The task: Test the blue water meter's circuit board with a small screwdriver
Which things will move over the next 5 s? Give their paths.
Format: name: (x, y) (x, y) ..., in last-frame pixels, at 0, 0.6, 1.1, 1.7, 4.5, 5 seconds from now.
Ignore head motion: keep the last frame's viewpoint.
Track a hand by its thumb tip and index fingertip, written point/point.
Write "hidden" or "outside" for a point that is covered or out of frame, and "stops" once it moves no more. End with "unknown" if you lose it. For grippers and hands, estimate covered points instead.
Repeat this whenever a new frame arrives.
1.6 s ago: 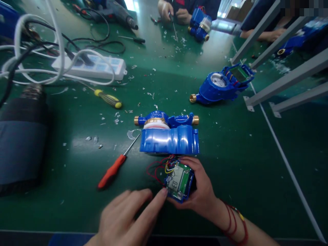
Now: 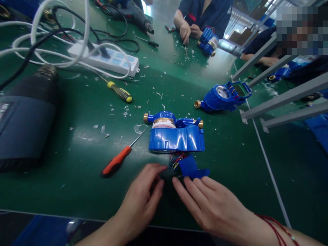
circuit board with LCD in blue housing: (189, 169) (195, 179) (175, 179) (174, 181) (167, 178) (167, 178)
left hand: (162, 182)/(168, 170) (157, 184)/(163, 174) (159, 190)/(155, 172) (162, 179)/(162, 171) unknown
right hand: (192, 198)/(176, 181) (202, 182)/(199, 169) (185, 186)/(182, 163) (171, 202)/(181, 159) (157, 183)/(172, 167) (157, 185)/(172, 167)

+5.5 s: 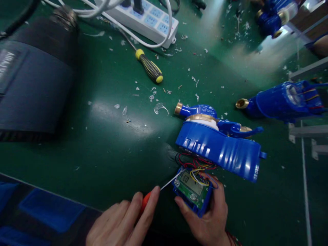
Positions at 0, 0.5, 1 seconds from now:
left hand: (140, 221)/(157, 200) (139, 212)/(156, 200) (142, 215)/(157, 200)

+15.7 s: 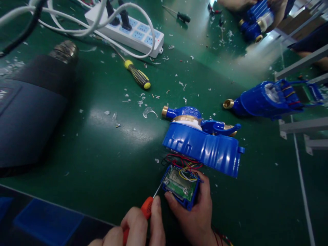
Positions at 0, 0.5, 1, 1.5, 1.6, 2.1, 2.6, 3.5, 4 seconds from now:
red-handled screwdriver: hidden hidden (140, 199) (133, 187) (132, 186) (133, 188) (134, 172) (140, 197) (135, 188)
right hand: (168, 192)/(189, 172) (169, 190)/(189, 172) (168, 190)/(188, 172) (169, 189)/(188, 171) (169, 189)/(188, 171) (171, 191)/(191, 169) (173, 193)/(188, 165) (174, 190)/(188, 163) (173, 188)/(192, 165)

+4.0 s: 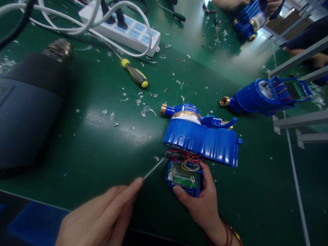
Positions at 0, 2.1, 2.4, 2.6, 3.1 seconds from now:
red-handled screwdriver: (136, 186) hidden hidden hidden (137, 194)

